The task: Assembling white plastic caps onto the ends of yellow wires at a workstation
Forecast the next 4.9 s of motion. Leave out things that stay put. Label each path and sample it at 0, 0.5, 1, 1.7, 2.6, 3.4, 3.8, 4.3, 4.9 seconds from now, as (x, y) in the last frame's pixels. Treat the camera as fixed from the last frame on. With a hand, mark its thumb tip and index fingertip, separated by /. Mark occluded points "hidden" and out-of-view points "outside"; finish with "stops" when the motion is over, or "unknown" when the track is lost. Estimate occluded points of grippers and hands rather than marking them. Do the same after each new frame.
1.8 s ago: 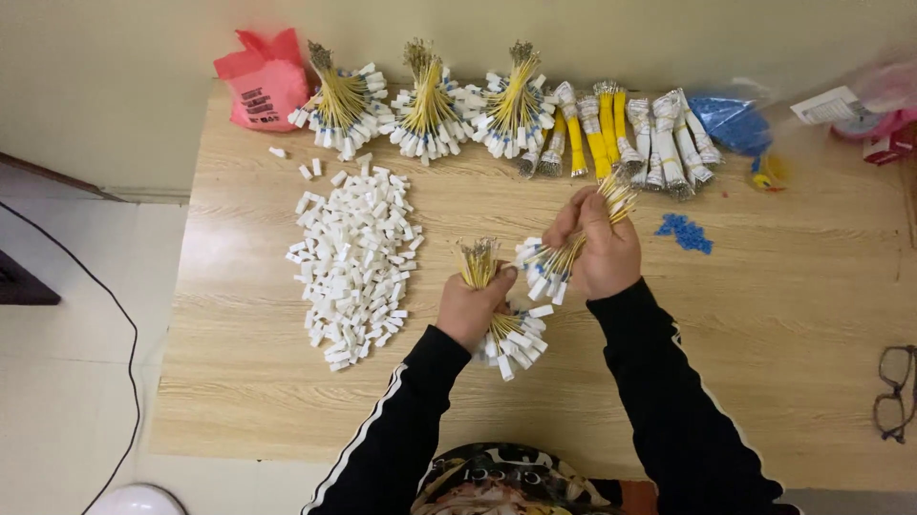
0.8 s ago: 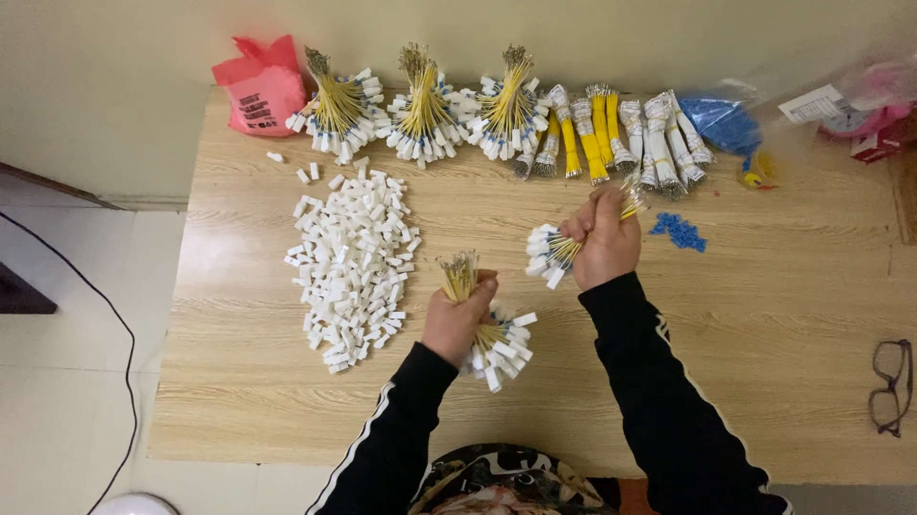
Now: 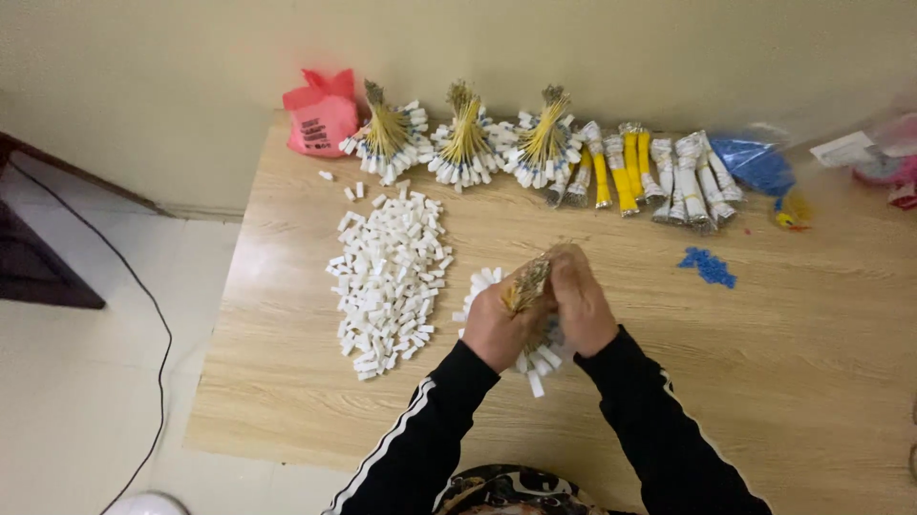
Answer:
bundle of yellow wires with white caps: (521, 318) (528, 345) (531, 341) (530, 350) (614, 510) (694, 481) (694, 478) (651, 425) (597, 376)
left hand: (553, 305)/(545, 303) (552, 320)/(548, 320) (566, 319)/(558, 315) (559, 330)/(557, 322) (643, 471)/(648, 465) (696, 425)/(703, 428) (713, 439)/(712, 440) (668, 395)/(662, 409) (601, 340)/(602, 347)
right hand: (550, 276)/(543, 258) (567, 297)/(520, 266) (553, 282)/(538, 221) (581, 300)/(528, 261) (564, 377)/(535, 388) (654, 385)/(641, 384) (652, 374)/(632, 378) (625, 330)/(599, 317) (800, 214)/(796, 201)

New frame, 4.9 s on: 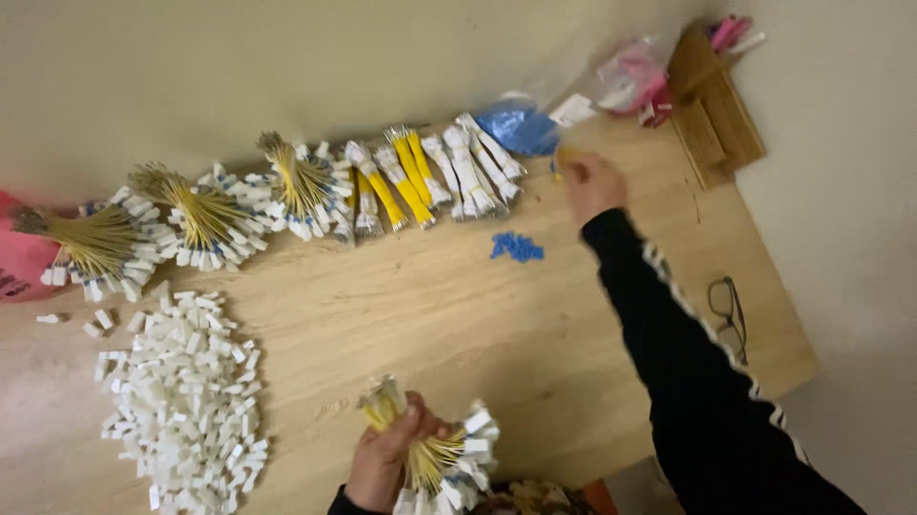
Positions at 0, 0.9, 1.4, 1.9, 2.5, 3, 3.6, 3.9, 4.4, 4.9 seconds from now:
bundle of yellow wires with white caps: (423, 451) (387, 393) (400, 382) (409, 420) (389, 427) (370, 417) (327, 464) (320, 443) (331, 472) (329, 423)
thin rubber band: hidden (580, 147) (499, 225) (403, 365) (412, 361) (404, 443) (368, 422) (351, 442) (421, 412) (359, 401)
left hand: (415, 408)/(421, 412) (390, 357)/(387, 362) (399, 339)/(402, 315) (411, 370)/(413, 363) (403, 403)/(396, 397) (362, 378)/(358, 376) (371, 455)/(317, 377) (353, 429)/(294, 372) (364, 451)/(279, 368) (386, 420)/(315, 354)
right hand: (567, 178)/(560, 166) (578, 144)/(584, 147) (504, 223)/(505, 227) (409, 366)/(408, 366) (417, 359)/(383, 331) (450, 463)/(410, 469) (352, 462)/(331, 383) (355, 494)/(316, 384) (412, 349)/(362, 370) (342, 435)/(347, 386)

